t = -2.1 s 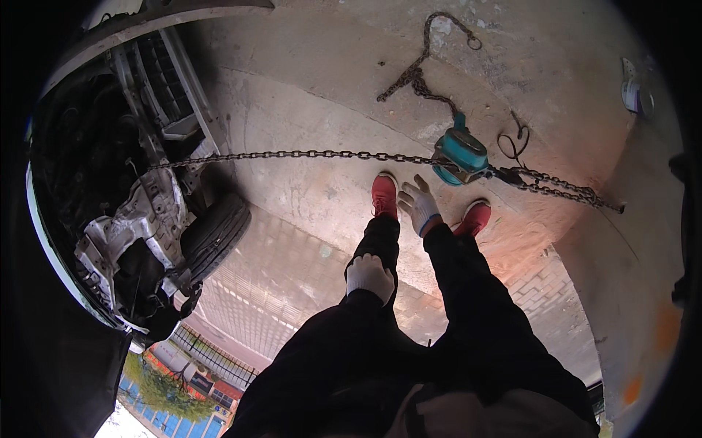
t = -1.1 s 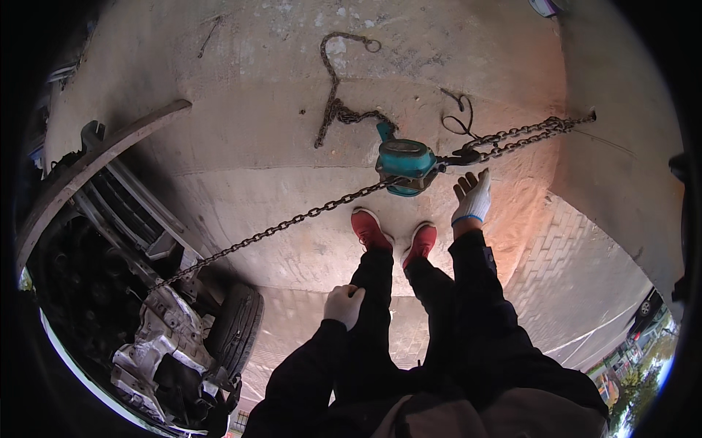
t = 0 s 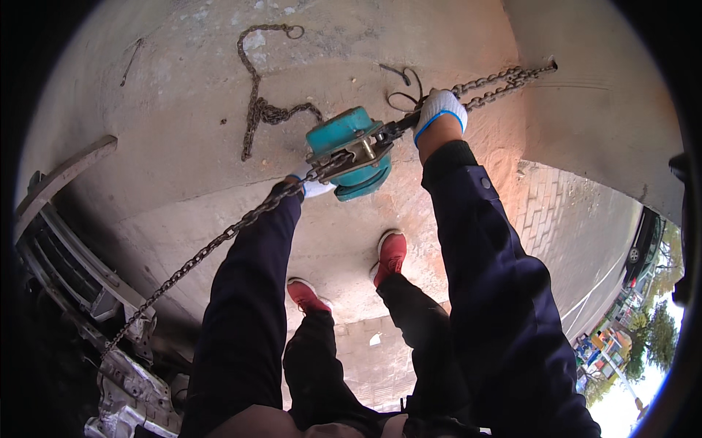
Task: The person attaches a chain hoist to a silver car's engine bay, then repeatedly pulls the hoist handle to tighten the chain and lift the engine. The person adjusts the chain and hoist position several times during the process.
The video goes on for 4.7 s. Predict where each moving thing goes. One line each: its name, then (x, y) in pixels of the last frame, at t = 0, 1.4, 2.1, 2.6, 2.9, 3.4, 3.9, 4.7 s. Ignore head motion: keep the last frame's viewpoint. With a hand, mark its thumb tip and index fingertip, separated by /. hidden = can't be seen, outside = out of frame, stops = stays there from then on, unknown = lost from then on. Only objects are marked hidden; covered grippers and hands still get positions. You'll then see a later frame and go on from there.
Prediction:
teal lever chain hoist: (351, 153) (336, 163) (348, 160) (376, 153) (382, 144) (370, 156) (372, 157) (356, 162)
steel hoist load chain: (230, 232) (230, 232) (230, 232) (230, 232) (230, 232) (230, 232) (239, 216) (258, 220)
left hand: (338, 170)/(340, 157) (279, 258)/(261, 254) (248, 267)/(263, 257) (321, 368)/(310, 292) (528, 180)/(507, 178) (515, 239)/(498, 229) (251, 218)/(235, 192) (256, 223)/(245, 228)
right hand: (423, 122)/(426, 114) (407, 119)/(417, 124) (325, 251)/(325, 199) (280, 257)/(277, 241) (402, 167)/(392, 143) (399, 183)/(408, 163) (494, 239)/(477, 223) (486, 83)/(483, 85)

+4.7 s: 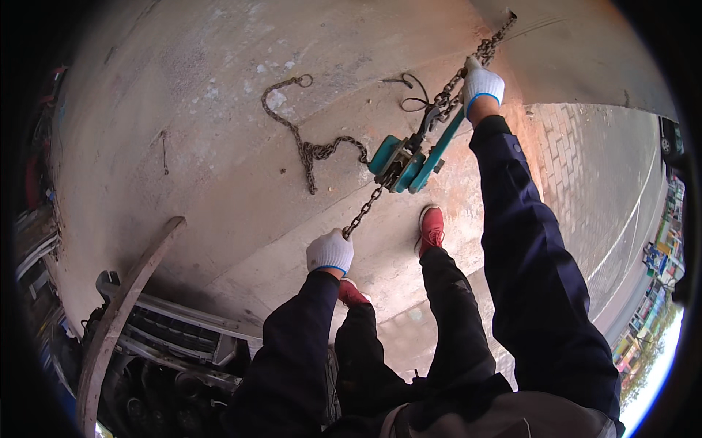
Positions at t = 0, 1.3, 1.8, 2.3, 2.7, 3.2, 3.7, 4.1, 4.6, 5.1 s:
teal lever chain hoist: (400, 165) (405, 164) (401, 164) (433, 138) (430, 133) (410, 148) (439, 128) (421, 140) (423, 146) (425, 152)
steel hoist load chain: (347, 232) (355, 235) (323, 283) (319, 289) (318, 286) (315, 286) (320, 289) stops
left hand: (347, 235)/(338, 242) (349, 234)/(343, 241) (351, 233)/(348, 236) (355, 230)/(353, 234) (353, 232)/(351, 234) (355, 229)/(354, 231) stops
right hand: (466, 71)/(465, 72) (487, 77)/(479, 86) (526, 154)/(509, 154) (505, 83)/(501, 89) (492, 78)/(485, 84) (523, 137)/(522, 138) (499, 77)/(496, 77) (530, 128)/(525, 127) unknown

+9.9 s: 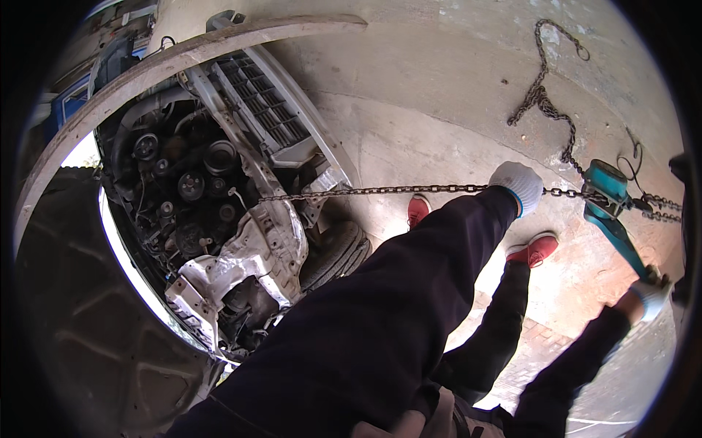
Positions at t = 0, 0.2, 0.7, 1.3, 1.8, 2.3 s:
teal lever chain hoist: (604, 192) (605, 192) (601, 207) (610, 204) (613, 199) (616, 208)
steel hoist load chain: (442, 188) (443, 189) (446, 193) (439, 189) (419, 189) (430, 193)
left hand: (531, 192)/(525, 192) (531, 192)/(526, 191) (529, 195)/(524, 196) (546, 191)/(544, 191) (448, 189)/(442, 189) (447, 189)/(441, 191)
right hand: (656, 271)/(661, 272) (640, 296)/(639, 286) (683, 186)/(681, 177) unknown

